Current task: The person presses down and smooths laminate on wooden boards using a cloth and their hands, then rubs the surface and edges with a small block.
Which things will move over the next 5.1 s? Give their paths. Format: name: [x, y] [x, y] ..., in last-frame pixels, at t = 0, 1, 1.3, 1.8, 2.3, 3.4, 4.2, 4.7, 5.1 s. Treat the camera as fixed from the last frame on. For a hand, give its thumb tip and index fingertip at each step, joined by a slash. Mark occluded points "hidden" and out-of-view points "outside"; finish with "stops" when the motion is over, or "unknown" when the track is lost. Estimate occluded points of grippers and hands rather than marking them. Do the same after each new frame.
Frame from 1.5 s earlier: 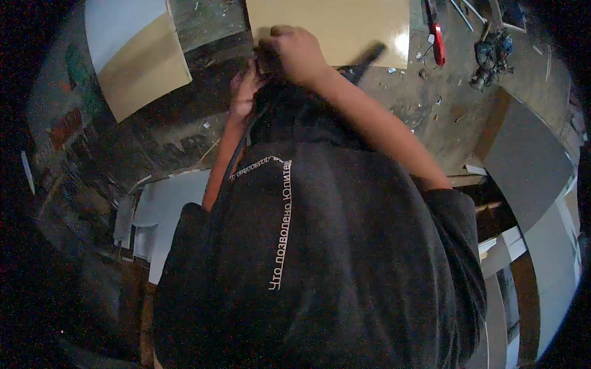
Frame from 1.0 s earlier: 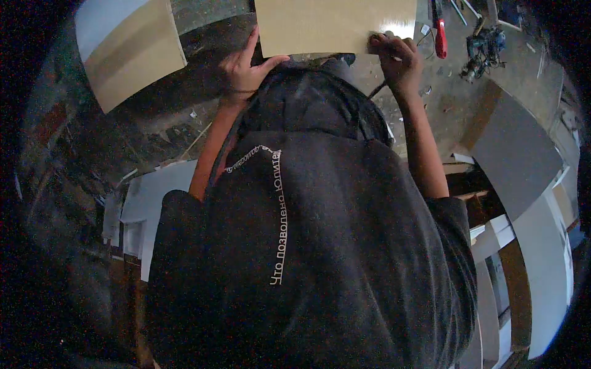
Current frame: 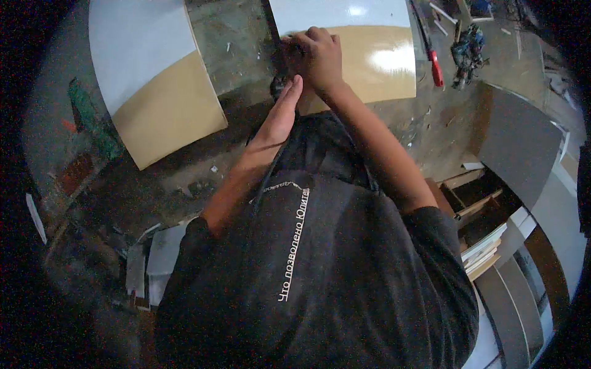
small dark rubbing pad: [294, 50] [406, 63] [406, 65] [405, 64] [405, 65] [405, 64] [392, 42] [386, 19] [302, 19]
left hand: [294, 77]/[303, 71] [314, 55]/[286, 21] [305, 59]/[284, 25] [308, 66]/[290, 32] [407, 41]/[410, 11] [334, 76]/[323, 36] [341, 56]/[328, 16] [300, 79]/[282, 38] [294, 75]/[271, 37]
right hand: [289, 47]/[291, 39] [400, 54]/[405, 59] [399, 55]/[406, 57] [398, 54]/[402, 59] [400, 55]/[406, 58] [400, 56]/[405, 58] [387, 43]/[392, 38] [380, 22]/[383, 12] [306, 20]/[302, 10]

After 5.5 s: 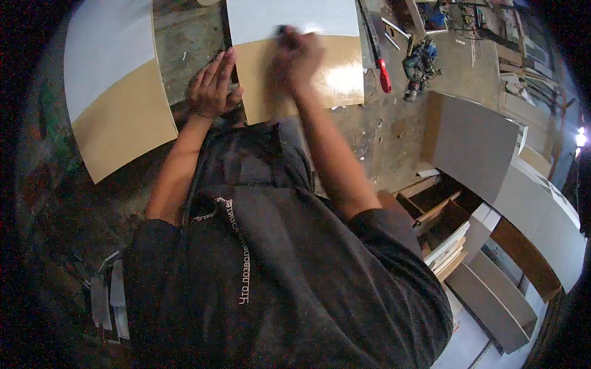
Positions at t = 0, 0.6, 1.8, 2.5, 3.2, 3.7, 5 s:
small dark rubbing pad: [286, 37] [273, 90] [249, 71] [343, 86] [281, 108] [295, 103] [272, 67]
left hand: [241, 81]/[231, 51] [237, 78]/[236, 53] [231, 76]/[233, 58] stops
right hand: [285, 40]/[286, 32] [276, 95]/[276, 81] [244, 81]/[246, 67] [336, 82]/[337, 83] [280, 127]/[275, 114] [290, 117]/[287, 107] [267, 78]/[271, 58]

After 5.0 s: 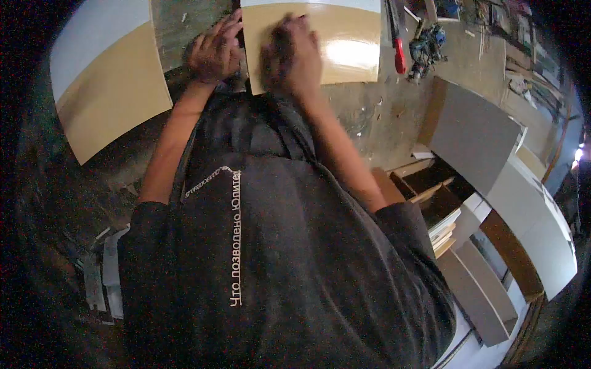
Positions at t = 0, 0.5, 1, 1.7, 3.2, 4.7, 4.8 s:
small dark rubbing pad: [283, 35] [245, 18] [300, 35] [280, 58] [369, 20] [298, 62] [263, 75]
left hand: [233, 40]/[241, 23] [225, 37]/[221, 16] [234, 42]/[237, 13] [225, 63]/[219, 30] [222, 89]/[199, 53] [264, 114]/[241, 119] [269, 128]/[256, 132]
right hand: [276, 46]/[283, 25] [230, 48]/[235, 22] [281, 45]/[297, 28] [269, 81]/[271, 57] [345, 22]/[373, 16] [313, 101]/[292, 78] [284, 108]/[260, 92]

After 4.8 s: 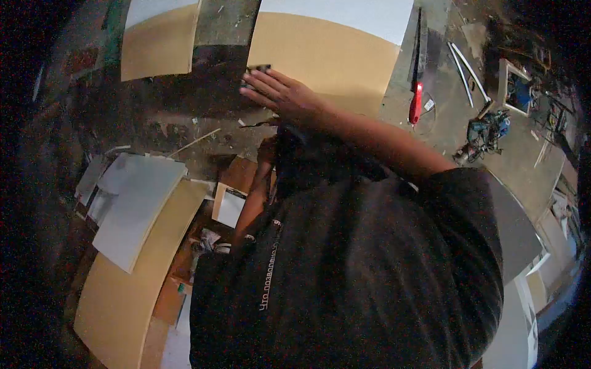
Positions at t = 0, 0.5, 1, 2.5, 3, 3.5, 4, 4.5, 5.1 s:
small dark rubbing pad: [256, 75] [356, 64] [395, 118] [368, 89] [368, 88] [367, 88] [375, 59] hidden hidden
left hand: [271, 131]/[263, 131] [255, 68]/[243, 61] [242, 64]/[234, 59] [244, 59]/[241, 74] [239, 75]/[243, 70] [238, 82]/[235, 88] [252, 70]/[245, 62] [327, 27]/outside [280, 8]/outside
right hand: [267, 111]/[244, 88] [354, 81]/[343, 67] [395, 123]/[394, 114] [366, 106]/[356, 87] [364, 102]/[358, 89] [363, 102]/[357, 88] [359, 76]/[377, 46] [346, 37]/[369, 5] [287, 9]/outside

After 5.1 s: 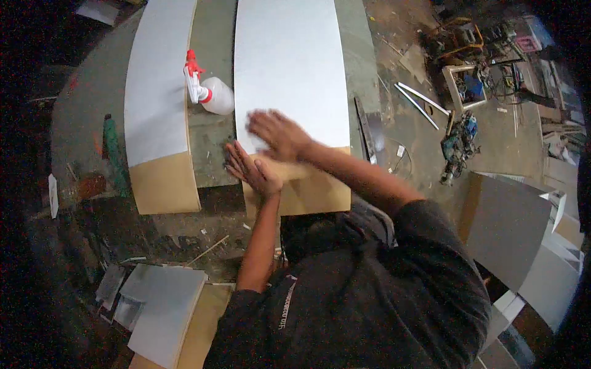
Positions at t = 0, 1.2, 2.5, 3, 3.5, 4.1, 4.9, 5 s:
small dark rubbing pad: hidden hidden [416, 172] [366, 48] [365, 47] [365, 46] hidden hidden
left hand: [257, 159]/[233, 142] [263, 170]/[241, 148] [353, 79]/[336, 50] [338, 7]/outside unknown
right hand: [261, 149]/[251, 125] [250, 169]/[239, 146] [417, 172]/[418, 163] [367, 49]/[366, 40] unknown

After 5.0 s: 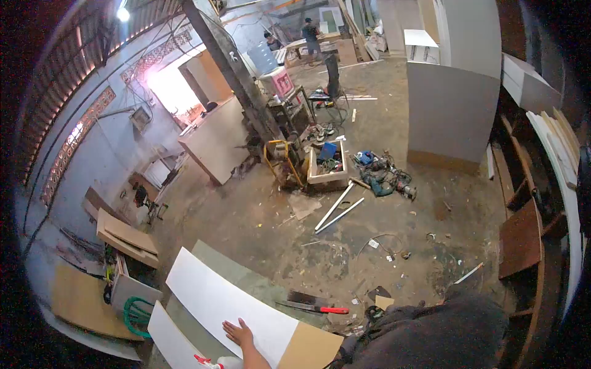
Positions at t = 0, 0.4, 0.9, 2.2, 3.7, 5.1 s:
small dark rubbing pad: hidden hidden [396, 285] [284, 345] [271, 357] [285, 336]
left hand: [240, 319]/[224, 322] [244, 323]/[229, 326] [244, 324]/[230, 327] [261, 352]/[244, 356] [252, 363]/[245, 363] [276, 344]/[255, 347]
right hand: [427, 305]/[427, 304] [401, 288]/[402, 287] [394, 287]/[394, 287] [286, 344]/[281, 344] [268, 357]/[270, 355] [294, 335]/[282, 334]

